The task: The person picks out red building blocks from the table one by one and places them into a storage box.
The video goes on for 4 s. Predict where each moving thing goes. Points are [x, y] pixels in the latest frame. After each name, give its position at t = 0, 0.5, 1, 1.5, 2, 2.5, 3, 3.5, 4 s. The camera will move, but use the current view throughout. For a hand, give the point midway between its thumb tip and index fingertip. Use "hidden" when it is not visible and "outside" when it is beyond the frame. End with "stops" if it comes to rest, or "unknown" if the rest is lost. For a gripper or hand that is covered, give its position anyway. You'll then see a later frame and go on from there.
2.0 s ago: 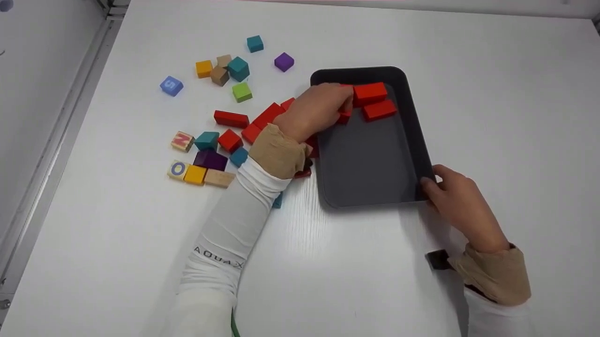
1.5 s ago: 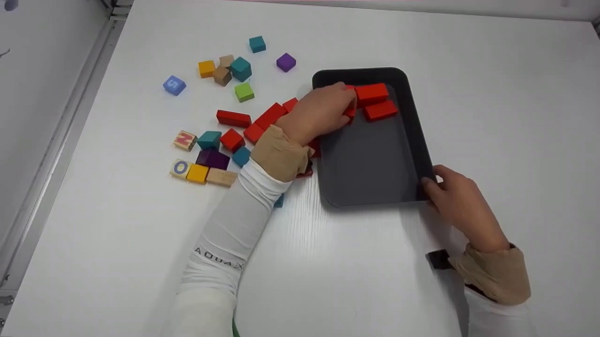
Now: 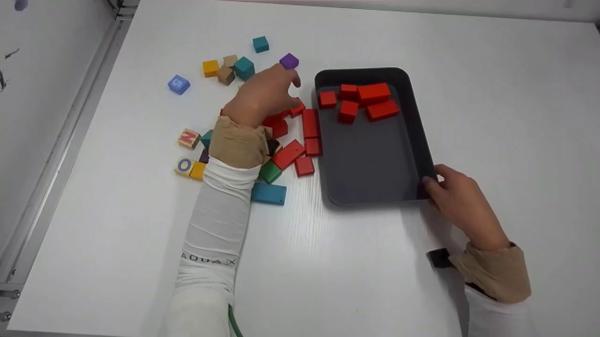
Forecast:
small red square block: [297, 109] [300, 104] [301, 107] [308, 94] [338, 103] [339, 120] [340, 125] [337, 124] [333, 124]
left hand: [303, 99] [306, 108] [306, 109] [318, 98] [343, 107] [346, 123] [344, 126] [349, 129] [339, 112]

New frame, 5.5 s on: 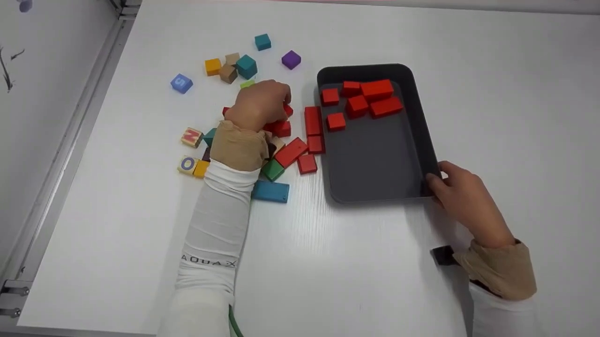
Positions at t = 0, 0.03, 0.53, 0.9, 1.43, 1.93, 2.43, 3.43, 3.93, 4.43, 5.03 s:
red rectangular block: [284, 111] [284, 111] [284, 108] [295, 100] [328, 97] [362, 102] [373, 111] [369, 126] [360, 124] stops
left hand: [291, 115] [290, 115] [291, 113] [303, 105] [337, 102] [368, 106] [374, 114] [374, 125] [368, 115] [332, 98] [321, 118]

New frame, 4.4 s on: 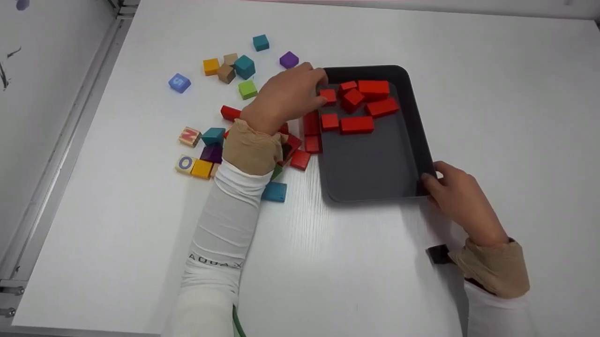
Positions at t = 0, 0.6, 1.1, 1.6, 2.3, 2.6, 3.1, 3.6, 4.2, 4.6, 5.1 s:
red rectangular block: [311, 123] [311, 117] [312, 117] [313, 117] [311, 105] [311, 99] [335, 99] [380, 107] [394, 120] [402, 127] [410, 136]
left hand: [329, 98] [319, 119] [319, 116] [317, 116] [316, 105] [316, 97] [337, 97] [381, 107] [406, 127] [411, 126] [414, 127]

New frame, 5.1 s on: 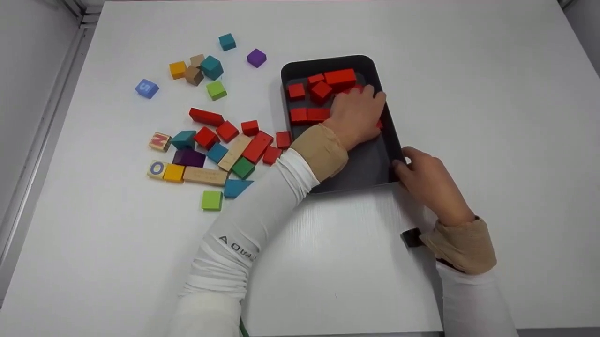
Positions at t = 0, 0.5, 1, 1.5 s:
left hand: [382, 115] [381, 114] [367, 109] [287, 88]

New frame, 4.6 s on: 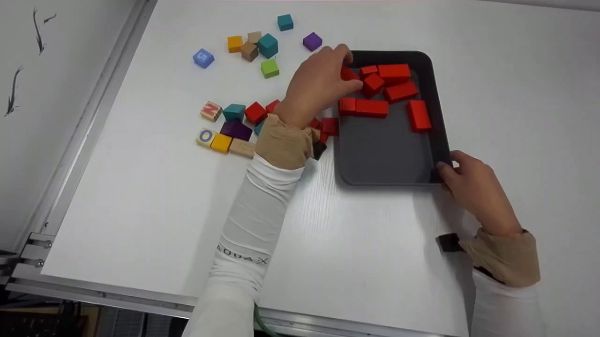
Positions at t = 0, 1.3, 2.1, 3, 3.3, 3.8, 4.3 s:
thin red rectangular block: [348, 73] [365, 92] [385, 129] stops
left hand: [359, 76] [369, 99] [397, 129] [376, 120] [331, 106] [268, 109] [268, 109]

